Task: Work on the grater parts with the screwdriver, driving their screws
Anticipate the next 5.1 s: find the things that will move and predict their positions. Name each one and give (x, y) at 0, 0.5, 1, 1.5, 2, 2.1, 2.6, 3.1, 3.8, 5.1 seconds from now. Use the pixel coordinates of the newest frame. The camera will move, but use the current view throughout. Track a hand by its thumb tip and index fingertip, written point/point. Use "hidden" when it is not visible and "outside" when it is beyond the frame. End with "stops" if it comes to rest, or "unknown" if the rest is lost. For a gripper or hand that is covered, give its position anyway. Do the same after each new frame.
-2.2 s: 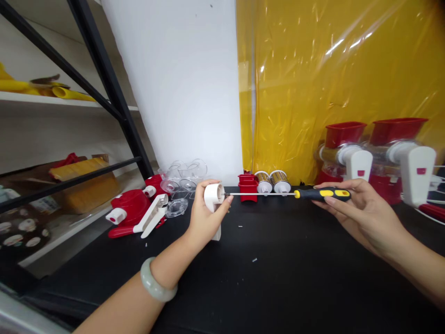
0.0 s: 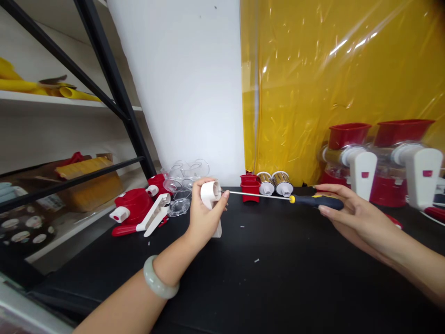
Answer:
black and yellow screwdriver: (293, 199) (290, 200) (293, 201) (293, 204) (296, 201) (297, 201) (300, 200) (293, 210) (325, 219) (325, 219)
white crank handle with red grip: (213, 205) (211, 204) (213, 205) (214, 206) (215, 207) (215, 207) (216, 204) (220, 203) (220, 205) (224, 213)
left hand: (229, 193)/(212, 185) (227, 192)/(210, 183) (229, 194)/(212, 185) (230, 194)/(213, 185) (229, 195)/(214, 185) (230, 197)/(215, 185) (234, 202)/(219, 185) (233, 201)/(225, 186) (231, 203)/(224, 186) (236, 213)/(233, 193)
right hand: (318, 204)/(316, 191) (315, 208)/(310, 195) (320, 199)/(314, 196) (317, 202)/(307, 202) (319, 208)/(314, 201) (321, 207)/(314, 200) (325, 202)/(318, 198) (310, 210)/(307, 208) (258, 205)/(248, 203) (242, 207)/(239, 214)

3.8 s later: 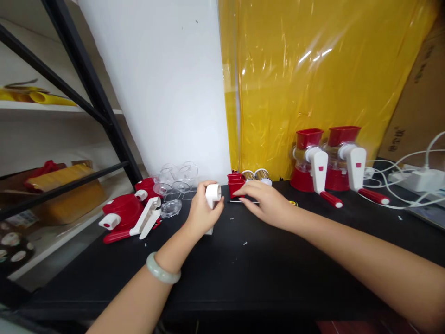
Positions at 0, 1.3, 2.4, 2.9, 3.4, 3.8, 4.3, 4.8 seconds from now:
black and yellow screwdriver: (292, 203) (292, 203) (268, 202) (273, 196) (272, 199) stops
white crank handle with red grip: (212, 202) (217, 208) (205, 202) (203, 217) stops
left hand: (222, 199)/(215, 186) (227, 208)/(223, 191) (208, 187)/(202, 180) (210, 180)/(214, 187) (214, 184)/(216, 191) stops
right hand: (244, 199)/(236, 197) (232, 201)/(230, 208) (282, 207)/(282, 206) (291, 204)/(292, 195) stops

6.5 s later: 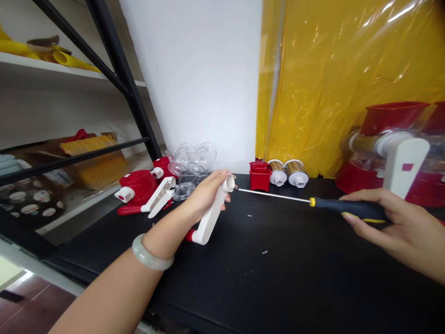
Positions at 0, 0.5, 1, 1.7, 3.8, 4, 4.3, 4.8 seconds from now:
right hand: (345, 218)/(345, 202) (348, 218)/(346, 203) (348, 216)/(347, 201) (349, 215)/(357, 205) unknown

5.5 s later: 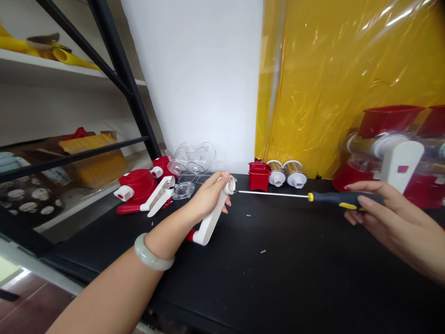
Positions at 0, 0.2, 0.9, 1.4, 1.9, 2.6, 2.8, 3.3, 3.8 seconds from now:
black and yellow screwdriver: (311, 197) (313, 199) (313, 205) (315, 196) (327, 190) (316, 197) (307, 201) (305, 211) (305, 211)
white crank handle with red grip: (213, 212) (215, 213) (215, 213) (215, 213) (217, 214) (226, 197) (226, 197) (229, 197) (228, 188)
left hand: (233, 173)/(235, 182) (233, 172)/(236, 181) (232, 169)/(235, 179) (232, 169)/(236, 179) (234, 175)/(237, 181) (243, 188)/(246, 182) (239, 183)/(243, 182) (236, 184)/(239, 179) (235, 185)/(233, 175)
right hand: (357, 198)/(350, 192) (372, 195)/(349, 192) (365, 184)/(343, 194) (348, 203)/(356, 181) (366, 183)/(363, 188) (345, 192)/(347, 190) (330, 205)/(336, 199) (278, 208)/(274, 208) (240, 186)/(246, 196)

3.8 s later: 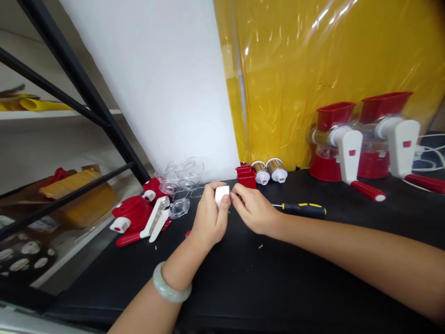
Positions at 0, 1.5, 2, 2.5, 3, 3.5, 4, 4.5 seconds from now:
black and yellow screwdriver: (283, 206) (283, 206) (283, 206) (283, 206) (283, 206) (283, 206) (283, 206) (282, 194)
white crank handle with red grip: (220, 200) (225, 204) (225, 206) (222, 229) (218, 230) (213, 218) (213, 206) (208, 213)
left hand: (225, 196)/(223, 187) (231, 198)/(227, 189) (230, 198)/(228, 189) (230, 192)/(228, 192) (230, 190)/(229, 194) (217, 184)/(222, 188) (224, 192)/(224, 189) (207, 182)/(216, 184)
right hand: (230, 196)/(237, 204) (232, 198)/(238, 206) (234, 200)/(237, 205) (236, 204)/(233, 201) (237, 205)/(233, 203) (239, 209)/(242, 211) (276, 216)/(272, 203) (300, 201)/(300, 198)

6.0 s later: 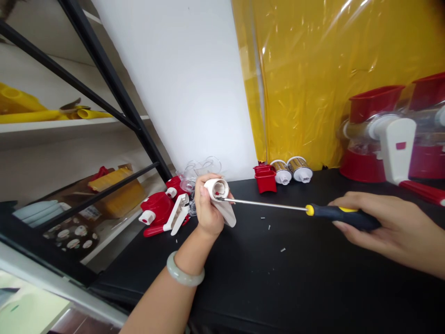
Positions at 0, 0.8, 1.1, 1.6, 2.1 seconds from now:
black and yellow screwdriver: (309, 210) (309, 207) (315, 202) (319, 211) (323, 207)
left hand: (203, 185)/(217, 182) (206, 188)/(216, 177) (213, 192)/(219, 179) (213, 207)/(215, 187) (205, 197)/(215, 181)
right hand: (334, 221)/(332, 215) (336, 222)/(334, 210) (344, 202)/(342, 189) (360, 195)/(348, 214) (363, 207)/(370, 194)

